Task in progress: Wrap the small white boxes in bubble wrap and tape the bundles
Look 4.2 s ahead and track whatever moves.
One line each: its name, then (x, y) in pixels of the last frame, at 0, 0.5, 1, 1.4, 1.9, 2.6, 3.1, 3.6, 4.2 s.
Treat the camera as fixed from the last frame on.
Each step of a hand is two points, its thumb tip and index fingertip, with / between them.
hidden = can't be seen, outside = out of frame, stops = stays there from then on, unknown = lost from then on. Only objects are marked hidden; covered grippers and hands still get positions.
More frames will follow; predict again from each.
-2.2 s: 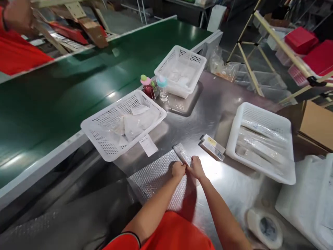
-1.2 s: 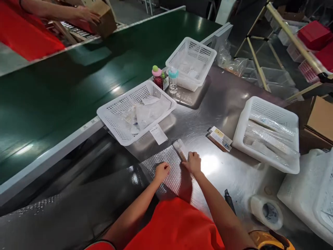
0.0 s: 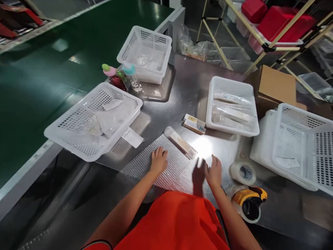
small white box in bubble wrap: (181, 143) (181, 143) (181, 143) (181, 143) (177, 139) (173, 144) (172, 150) stops
black utility knife: (205, 169) (191, 158) (164, 141) (205, 181) (212, 185) (224, 193) stops
yellow tape dispenser: (249, 202) (249, 202) (249, 202) (249, 202) (249, 202) (249, 202) (249, 202) (254, 204) (181, 152)
left hand: (166, 160)/(167, 151) (163, 155)/(164, 142) (160, 154)/(163, 141) (163, 155)/(163, 142) (174, 158)/(175, 154) (169, 143)/(169, 145) (172, 153)/(172, 153) (174, 153)/(177, 151) (175, 157)/(178, 157)
right hand: (205, 163)/(210, 155) (193, 162)/(192, 159) (167, 144)/(168, 145) (208, 184)/(207, 183) (181, 147)/(179, 143) (174, 152)/(171, 146) (210, 172)/(213, 167) (247, 206)/(249, 212) (187, 151)/(190, 157)

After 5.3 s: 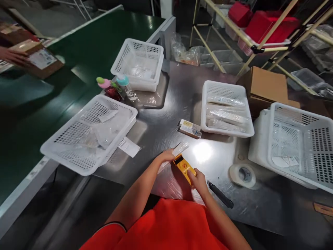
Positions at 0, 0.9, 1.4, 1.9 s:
small white box in bubble wrap: (173, 155) (165, 174) (166, 177) (165, 173)
yellow tape dispenser: (185, 169) (194, 178) (192, 181) (221, 181)
left hand: (176, 157)/(175, 153) (174, 156)/(175, 163) (175, 161)/(175, 163) (163, 150)/(174, 158)
right hand: (188, 169)/(190, 175) (202, 180)/(208, 185) (197, 181)/(204, 187) (222, 181)/(227, 187)

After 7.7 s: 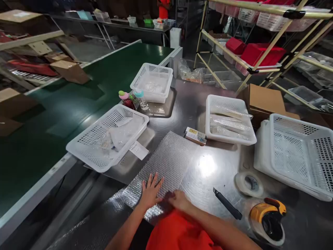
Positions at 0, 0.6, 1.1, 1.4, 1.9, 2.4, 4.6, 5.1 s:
small white box with yellow label: (195, 139) (195, 139) (194, 139) (188, 142) (175, 151) (177, 153) (166, 153) (162, 158)
bubble wrap sheet: (163, 174) (165, 171) (166, 173) (166, 173) (166, 173) (166, 173) (159, 178) (157, 181)
left hand: (158, 198)/(164, 177) (166, 187)/(171, 169) (167, 190)/(171, 169) (174, 188)/(172, 170) (176, 188)/(173, 170) (175, 184)/(173, 169) (171, 157)/(169, 159) (163, 169)/(163, 174)
right hand: (170, 198)/(169, 196) (191, 154)/(191, 147) (198, 144)/(199, 141) (192, 147)/(191, 142) (178, 157)/(179, 150) (184, 148)/(185, 143) (174, 162)/(175, 157) (167, 171)/(171, 161)

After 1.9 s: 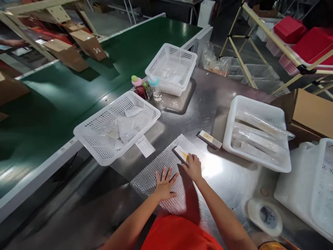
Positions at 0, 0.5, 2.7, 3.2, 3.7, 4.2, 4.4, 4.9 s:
small white box with yellow label: (183, 156) (184, 158) (172, 156) (168, 161) (190, 154) (184, 158) (184, 158) (187, 164)
bubble wrap sheet: (166, 177) (166, 177) (161, 184) (158, 186) (160, 179) (159, 182) (159, 181) (161, 187)
left hand: (177, 195)/(176, 173) (176, 191)/(177, 173) (177, 160)/(175, 163) (167, 171)/(166, 177) (177, 182)/(181, 170) (173, 190)/(176, 176) (172, 190)/(176, 176) (170, 177)/(171, 161)
right hand: (184, 163)/(188, 154) (193, 154)/(195, 148) (180, 167)/(182, 162) (171, 175)/(176, 164) (194, 161)/(196, 151) (187, 170)/(183, 160) (187, 170)/(183, 159) (230, 232)/(232, 225)

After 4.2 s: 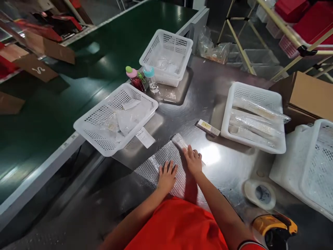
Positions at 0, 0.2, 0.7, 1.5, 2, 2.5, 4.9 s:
small white box with yellow label: (184, 147) (185, 147) (188, 152) (188, 152) (188, 152) (185, 148) (185, 160)
bubble wrap sheet: (161, 169) (161, 168) (164, 173) (164, 173) (164, 173) (167, 174) hidden
black utility knife: hidden hidden (225, 204) (172, 149) (220, 206) (233, 208) (233, 208)
left hand: (175, 177)/(178, 164) (174, 176)/(177, 164) (172, 165)/(172, 151) (166, 165)/(170, 148) (172, 167)/(170, 149) (168, 169)/(167, 152) (184, 157)/(185, 155)
right hand: (188, 158)/(183, 149) (188, 157)/(184, 148) (228, 210)/(230, 204) (177, 154)/(177, 150) (227, 213)/(223, 204) (187, 156)/(180, 149) (200, 173)/(206, 167)

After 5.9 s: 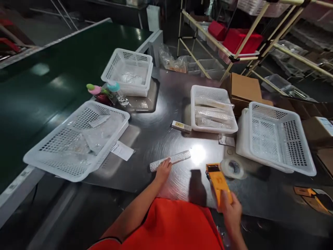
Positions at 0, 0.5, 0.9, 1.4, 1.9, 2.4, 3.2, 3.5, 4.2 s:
small white box with yellow label: (170, 160) (171, 159) (171, 159) (169, 162) (167, 166) (158, 174) (157, 180) (158, 176) (173, 168)
yellow tape dispenser: (219, 184) (179, 167) (180, 173) (181, 178) (181, 170) (176, 181) (184, 180) (223, 177) (251, 196)
left hand: (168, 165)/(171, 165) (166, 162)/(169, 158) (167, 162)/(170, 149) unknown
right hand: (222, 190)/(220, 194) (182, 168)/(183, 174) (183, 175)/(184, 181) (184, 176)/(184, 183) (185, 173)/(188, 179) (183, 184)/(188, 189) (187, 176)/(194, 183) (223, 179)/(227, 186) (216, 171)/(218, 168)

